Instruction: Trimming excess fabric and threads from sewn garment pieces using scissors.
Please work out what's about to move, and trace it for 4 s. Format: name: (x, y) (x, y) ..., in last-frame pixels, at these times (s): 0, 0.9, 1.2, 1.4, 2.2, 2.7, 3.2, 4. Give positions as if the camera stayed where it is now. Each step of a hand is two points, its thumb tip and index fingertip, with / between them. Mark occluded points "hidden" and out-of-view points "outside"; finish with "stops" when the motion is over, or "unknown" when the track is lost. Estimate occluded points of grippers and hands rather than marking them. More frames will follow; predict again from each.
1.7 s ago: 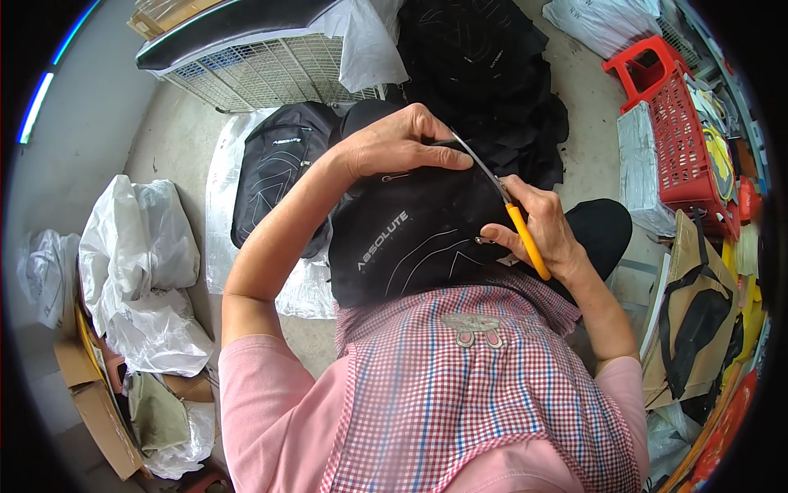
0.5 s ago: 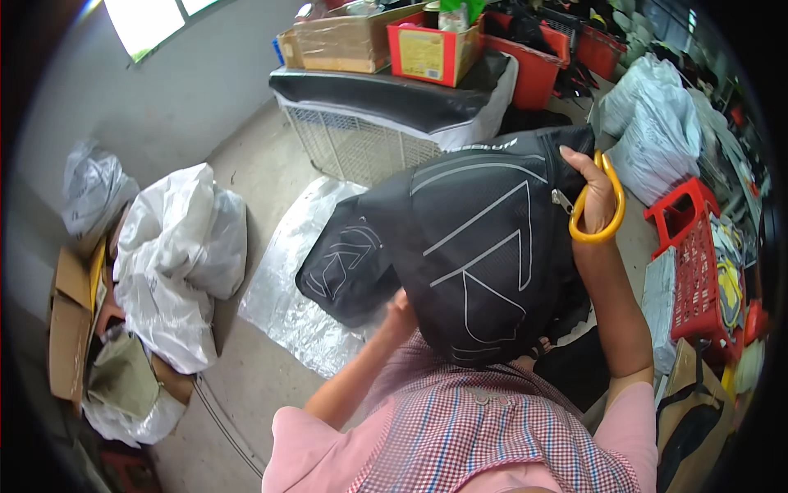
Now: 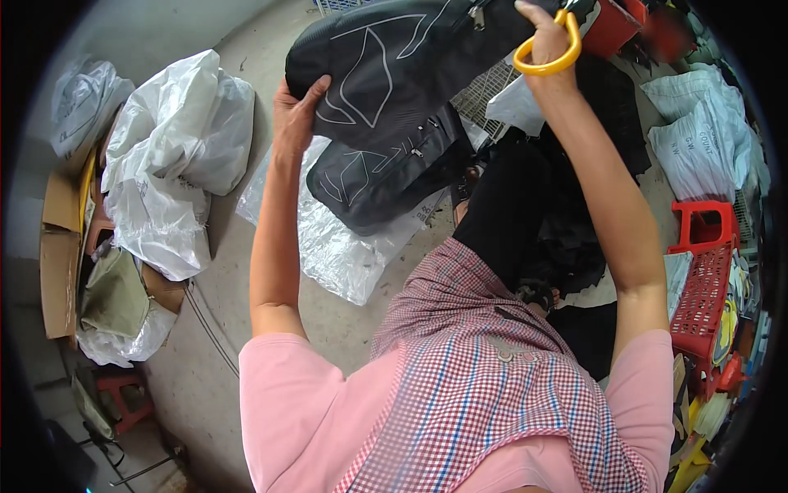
yellow-handled scissors: (557, 31) (626, 211) (632, 244) (634, 244) (660, 248) (583, 255) (595, 249) (576, 248)
black printed backpack panel: (394, 68) (402, 149) (496, 146) stops
black printed backpack panel: (592, 140) (592, 140) (592, 140) (592, 140) (609, 159) (537, 212) (524, 215) (523, 206)
left hand: (319, 81)/(316, 72) (359, 170)/(348, 137) (447, 110)/(455, 88) (555, 147)/(563, 143) (609, 125)/(614, 124) (448, 191)/(473, 190) (506, 308)/(539, 290) (529, 263)/(541, 264)
right hand: (518, 8)/(526, 6) (614, 203)/(616, 194) (621, 239)/(623, 229) (631, 236)/(622, 230) (664, 238)/(651, 229) (592, 236)/(570, 235) (578, 247)/(579, 233) (559, 251)/(564, 232)

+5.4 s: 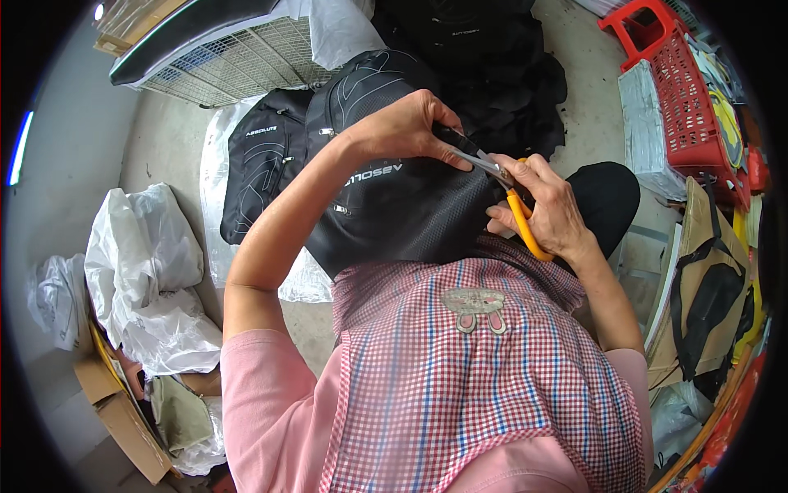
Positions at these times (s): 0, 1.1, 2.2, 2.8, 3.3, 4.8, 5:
yellow-handled scissors: (511, 194) (569, 197) (517, 188) (512, 198) (513, 209) (331, 3) (419, 14)
black printed backpack panel: (388, 179) (460, 109) (375, 227) (389, 228) (389, 231) (230, 165) (261, 170)
left hand: (466, 167)/(454, 156) (560, 22)/(547, 1) (434, 144)/(461, 110) (454, 161)/(447, 155) (464, 171)/(456, 165) (200, 189)/(202, 184) (239, 201)/(236, 199)
right hand: (496, 206)/(499, 163) (565, 170)/(544, 153) (482, 219)/(483, 179) (484, 229)/(495, 168) (482, 236)/(499, 197) (299, 11)/(306, 5) (391, 7)/(395, 0)

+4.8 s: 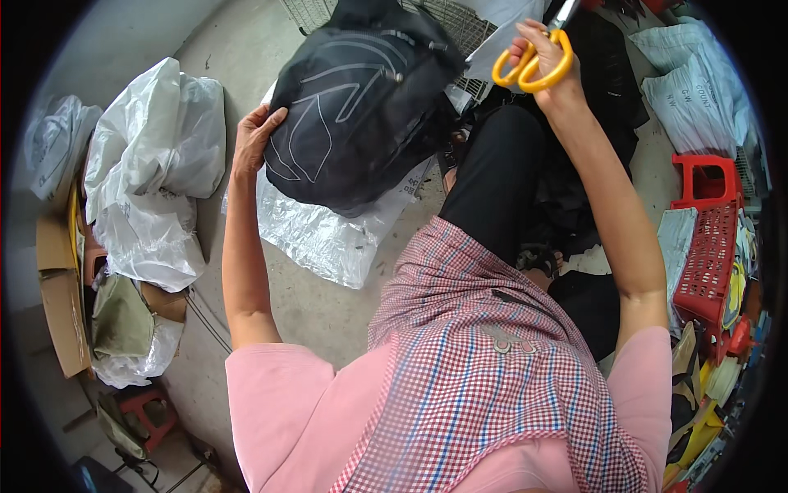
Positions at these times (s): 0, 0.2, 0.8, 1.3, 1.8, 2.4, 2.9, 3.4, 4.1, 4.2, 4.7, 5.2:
yellow-handled scissors: (544, 43) (587, 98) (618, 218) (619, 214) (636, 224) (652, 235) (655, 250) (636, 293) (620, 302) (618, 299) (678, 263) (589, 201)
black printed backpack panel: (359, 111) (355, 131) (387, 122) (359, 135) stops
black printed backpack panel: hidden hidden hidden hidden (520, 162) (562, 171) (593, 262) (588, 275) (584, 276) (587, 274) (516, 164) (492, 185)
left hand: (284, 112)/(287, 108) (299, 145)/(294, 140) (365, 95)/(347, 71) (489, 105)/(484, 102) (506, 141)/(508, 135) (573, 119)/(575, 119) (616, 232)/(615, 226) (598, 256)/(583, 246) (612, 264)/(601, 259) (611, 264)/(601, 260) (435, 105)/(444, 103) (376, 163)/(395, 154)
right hand: (517, 28)/(521, 26) (573, 77)/(573, 71) (620, 203)/(613, 196) (623, 208)/(602, 202) (645, 217)/(618, 206) (633, 230)/(640, 212) (614, 262)/(641, 228) (604, 304)/(631, 255) (586, 322)/(615, 282) (585, 326)/(611, 285) (652, 237)/(691, 224) (564, 207)/(573, 187)

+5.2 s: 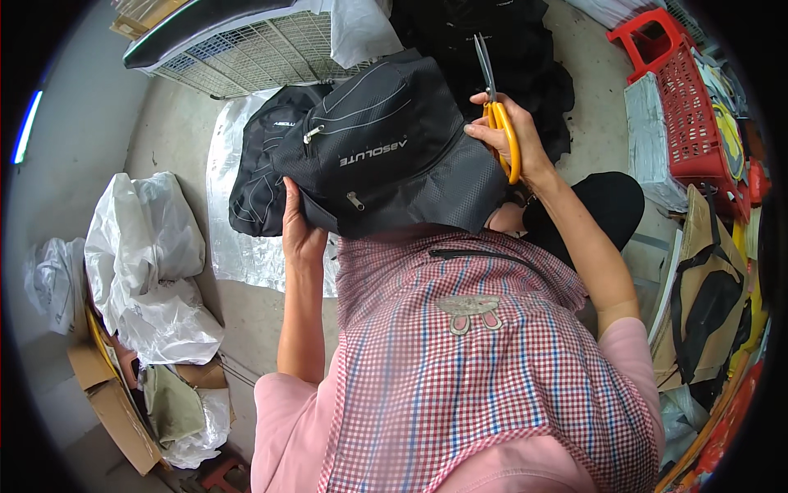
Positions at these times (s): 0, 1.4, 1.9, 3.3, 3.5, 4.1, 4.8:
yellow-handled scissors: (496, 111) (530, 186) (526, 193) (583, 150) (578, 146) (538, 154) (521, 163)
black printed backpack panel: (388, 148) (399, 178) (397, 176) (447, 158) (404, 118) (259, 53) (293, 148)
left hand: (284, 182)/(297, 166) (482, 163)/(463, 162) (484, 172)/(476, 167) (375, 50)/(370, 61) (279, 31)/(287, 42) (159, 20)/(169, 12) (256, 207)/(256, 210)
right hand: (472, 131)/(473, 106) (517, 203)/(515, 161) (511, 204)/(511, 180) (561, 171)/(547, 128) (573, 151)/(550, 119) (531, 147)/(511, 137) (511, 157)/(495, 152)

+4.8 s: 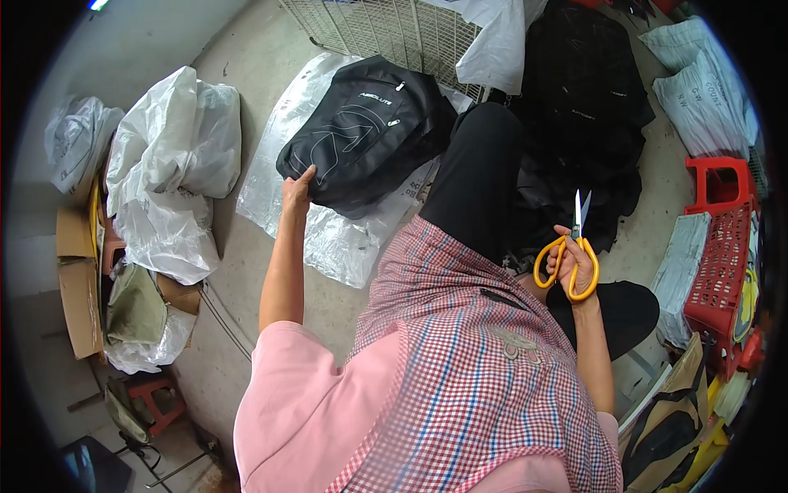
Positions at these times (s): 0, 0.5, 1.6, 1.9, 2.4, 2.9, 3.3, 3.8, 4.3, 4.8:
yellow-handled scissors: (573, 246) (610, 234) (633, 237) (630, 229) (676, 235) (668, 249) (637, 290) (630, 281) (687, 241) (569, 245)
black printed backpack panel: hidden hidden (551, 133) (579, 127) (597, 206) (569, 241) (559, 254) (555, 258) (562, 208) (460, 176)
left hand: (308, 169)/(306, 171) (311, 124)/(299, 112) (538, 114)/(529, 111) (566, 90)/(562, 82) (639, 182)/(644, 175) (602, 225)/(605, 211) (610, 236)/(612, 228) (607, 228)/(610, 225) (591, 124)/(583, 133) (364, 126)/(385, 120)
right hand: (568, 238)/(555, 227) (599, 228)/(592, 218) (631, 231)/(617, 218) (619, 225)/(616, 209) (647, 229)/(680, 196) (615, 270)/(651, 219) (583, 319)/(635, 243) (584, 301)/(622, 260) (651, 224)/(703, 198) (540, 252)/(553, 230)

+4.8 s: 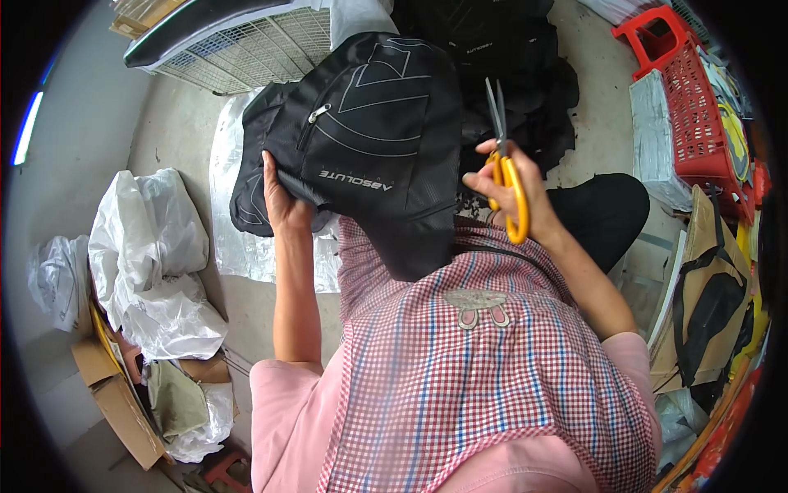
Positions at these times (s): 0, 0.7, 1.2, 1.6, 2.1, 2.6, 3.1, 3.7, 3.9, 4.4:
yellow-handled scissors: (504, 160) (513, 133) (510, 137) (520, 171) (516, 180) (508, 184) (512, 185) (531, 166) (531, 182) (592, 95)
black printed backpack panel: (376, 148) (391, 168) (403, 180) (398, 178) (398, 176) (399, 176) (401, 176) (396, 169) (392, 169) (418, 138)
left hand: (270, 150)/(286, 135) (323, 227)/(309, 213) (461, 160)/(466, 123) (458, 155)/(440, 148) (458, 156)/(435, 150) (462, 164)/(443, 156) (462, 163)/(446, 154) (479, 166)/(464, 143) (484, 165)/(471, 138) (311, 95)/(313, 103)
right hand: (477, 180)/(481, 154) (480, 162)/(479, 124) (469, 163)/(469, 120) (504, 187)/(500, 142) (501, 196)/(499, 160) (492, 198)/(495, 170) (498, 195)/(499, 165) (508, 188)/(507, 166) (501, 212)/(499, 179) (568, 97)/(556, 73)

